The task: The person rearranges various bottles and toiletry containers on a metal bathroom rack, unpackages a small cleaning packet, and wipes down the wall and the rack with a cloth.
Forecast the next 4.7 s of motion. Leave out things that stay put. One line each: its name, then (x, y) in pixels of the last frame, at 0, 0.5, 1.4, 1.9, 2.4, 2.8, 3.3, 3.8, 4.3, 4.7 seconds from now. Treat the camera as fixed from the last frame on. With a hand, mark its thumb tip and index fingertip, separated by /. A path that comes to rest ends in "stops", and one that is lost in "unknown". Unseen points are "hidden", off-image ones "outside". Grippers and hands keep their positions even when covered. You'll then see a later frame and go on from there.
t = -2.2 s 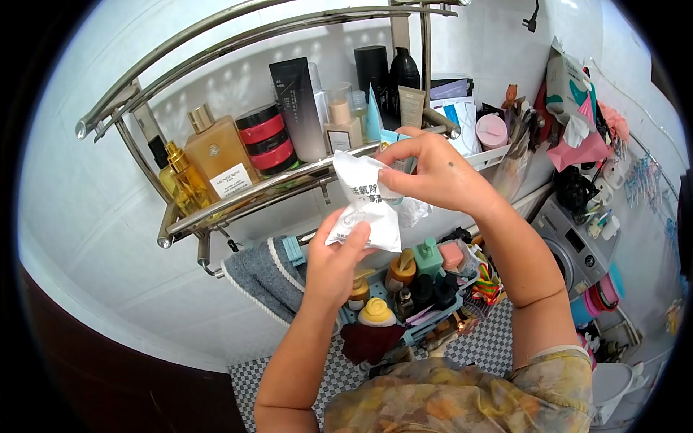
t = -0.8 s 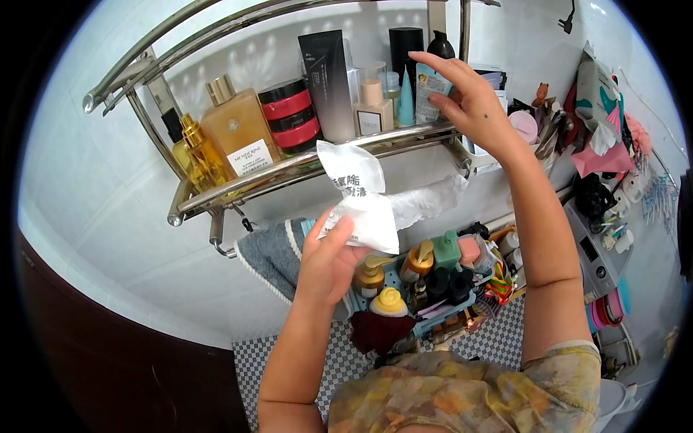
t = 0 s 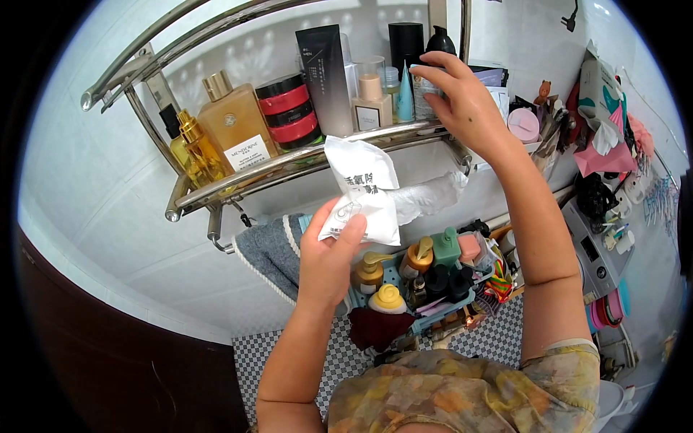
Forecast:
white cleaning packet: (363, 193) (364, 195) (370, 201) (368, 221) (355, 227) (345, 227) (336, 234) (351, 190) (423, 91) (394, 84)
left hand: (355, 216)/(353, 196) (356, 217)/(361, 195) (367, 230)/(355, 206) (337, 232)/(370, 212) (326, 238)/(366, 215) (315, 240)/(349, 213) (302, 252)/(340, 214) (343, 220)/(333, 188) (396, 188)/(383, 148) (365, 214)/(368, 187)
right hand: (432, 95)/(415, 71) (402, 186)/(418, 180) (420, 176)/(424, 176) (408, 187)/(415, 191) (389, 200)/(395, 202) (382, 205)/(391, 206) (375, 219)/(388, 220) (376, 244)/(379, 193) (437, 124)/(438, 104) (413, 103)/(417, 80)

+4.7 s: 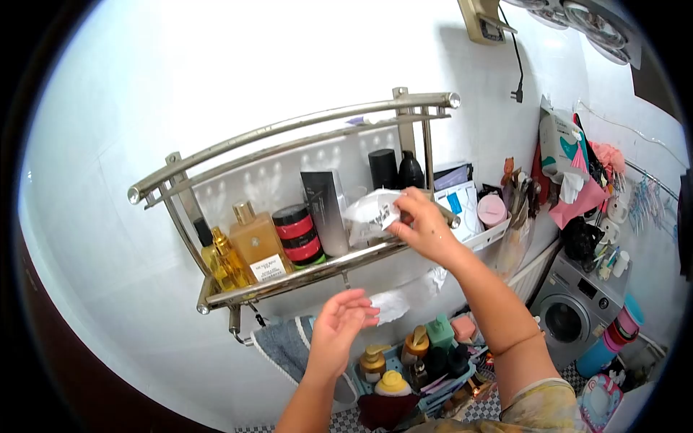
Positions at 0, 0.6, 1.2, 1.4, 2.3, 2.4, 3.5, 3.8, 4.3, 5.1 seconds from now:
white cleaning packet: (375, 211) (413, 191) (478, 208) (461, 221) (462, 229) stops
small purple tube with white cap: (355, 121) (355, 121) (355, 121) (355, 121) (355, 121) (355, 121) (346, 103) (375, 63) (392, 216) (387, 232)
left hand: (360, 312)/(361, 292) (344, 320)/(348, 306) (304, 342)/(306, 331) (297, 346)/(302, 337) (293, 342)/(297, 336) (293, 342)/(297, 335) (282, 331)/(286, 324) (282, 335)/(285, 328) (285, 350)/(288, 343) (283, 365)/(287, 358)
right hand: (389, 225)/(391, 205) (426, 209)/(432, 189) (485, 220)/(488, 206) (470, 226)/(469, 213) (496, 154)/(492, 146) (487, 127)/(481, 118) (365, 103)/(363, 102) (390, 64)/(383, 53) (400, 214)/(402, 202) (401, 243)/(400, 231)

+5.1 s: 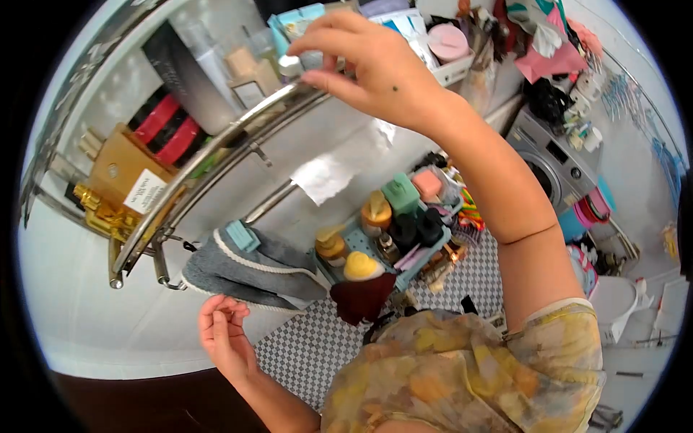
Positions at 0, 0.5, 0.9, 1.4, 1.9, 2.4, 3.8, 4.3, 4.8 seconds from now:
maroon cloth: (362, 299) (362, 299) (362, 299) (362, 299) (343, 327) (302, 299) (209, 310) (215, 325) (280, 171)
left hand: (215, 311)/(217, 297) (245, 305)/(256, 317) (331, 306)/(334, 302) (317, 318)/(319, 314) (333, 335)/(320, 314) (304, 309)/(278, 288) (127, 318)/(144, 270) (149, 337)/(149, 322) (219, 360)/(146, 307)
right hand: (308, 77)/(303, 59) (461, 210)/(456, 208) (388, 293)/(382, 276) (389, 293)/(382, 284) (340, 320)/(337, 305) (289, 264)/(282, 247) (267, 250)/(244, 285) (247, 258)/(224, 271) (343, 169)/(265, 135)

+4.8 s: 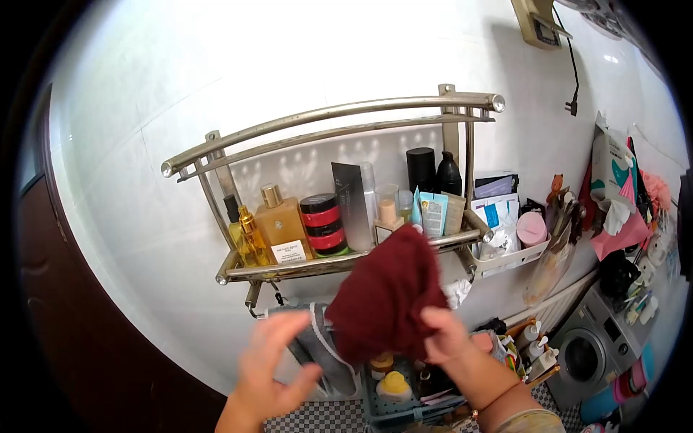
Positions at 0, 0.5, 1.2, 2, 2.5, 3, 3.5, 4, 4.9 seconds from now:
maroon cloth: (390, 298) (468, 78) (246, 121) (446, 92) (242, 127) (352, 102) (339, 104) (305, 52) (242, 90)
left hand: (307, 362)/(302, 317) (183, 188)/(170, 159) (190, 161)/(191, 149) (190, 159)/(190, 149) (190, 162)/(189, 151) (188, 160)/(186, 150) stops
right hand: (420, 311)/(389, 274) (439, 113)/(444, 72) (224, 158)/(211, 145) (455, 116)/(437, 96) (222, 157)/(207, 148) (360, 119)/(341, 104) (347, 125)/(321, 105) (273, 29)/(287, 20) (240, 84)/(218, 90)

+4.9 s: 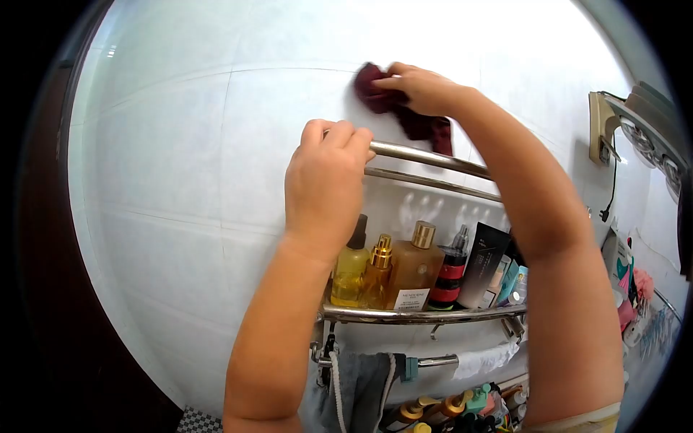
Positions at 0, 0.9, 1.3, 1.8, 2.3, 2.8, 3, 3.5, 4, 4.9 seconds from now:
maroon cloth: (401, 104) (369, 92) (355, 86) (460, 126) (550, 159) (461, 117) (522, 145) (485, 128) (547, 156) (613, 182)
left hand: (367, 155)/(366, 138) (362, 156)/(364, 142) (362, 155)/(364, 141) (363, 151)/(368, 136) (363, 150)/(368, 135) (362, 150)/(369, 135) (356, 148)/(362, 131) stops
right hand: (408, 97)/(375, 87) (378, 86)/(351, 71) (354, 85)/(334, 67) (472, 132)/(445, 115) (550, 166)/(544, 150) (469, 119)/(455, 113) (530, 137)/(517, 128) (491, 124)/(484, 123) (555, 149)/(548, 140) (627, 179)/(623, 169)

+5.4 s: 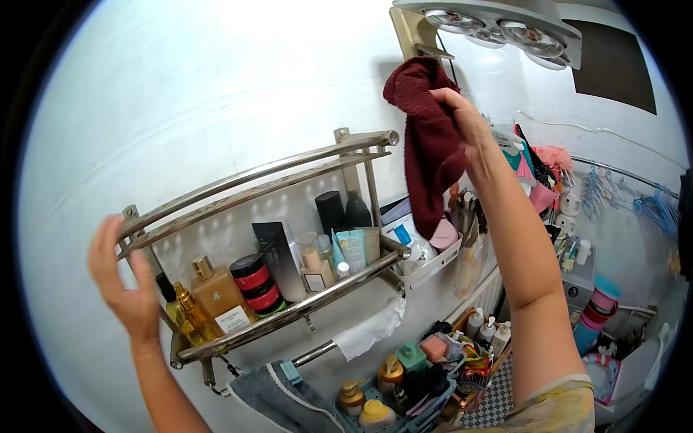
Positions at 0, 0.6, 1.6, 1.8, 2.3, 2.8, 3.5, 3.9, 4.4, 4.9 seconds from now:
maroon cloth: (429, 132) (350, 238) (156, 158) (150, 195) (272, 133) (196, 164) (322, 129) (338, 81) (310, 131) (320, 127)
left hand: (129, 258)/(117, 220) (306, 217)/(324, 203) (117, 236)/(108, 226) (118, 235)/(110, 234) (117, 238)/(110, 236) (117, 237)/(110, 236) (118, 237)/(111, 237) (117, 237)/(111, 235) stops
right hand: (429, 94)/(417, 97) (398, 191)/(381, 194) (167, 147)/(141, 147) (164, 187)/(142, 202) (293, 128)/(268, 145) (198, 162)/(187, 158) (325, 115)/(310, 123) (344, 69)/(338, 52) (319, 139)/(306, 127) (318, 131)/(311, 118)

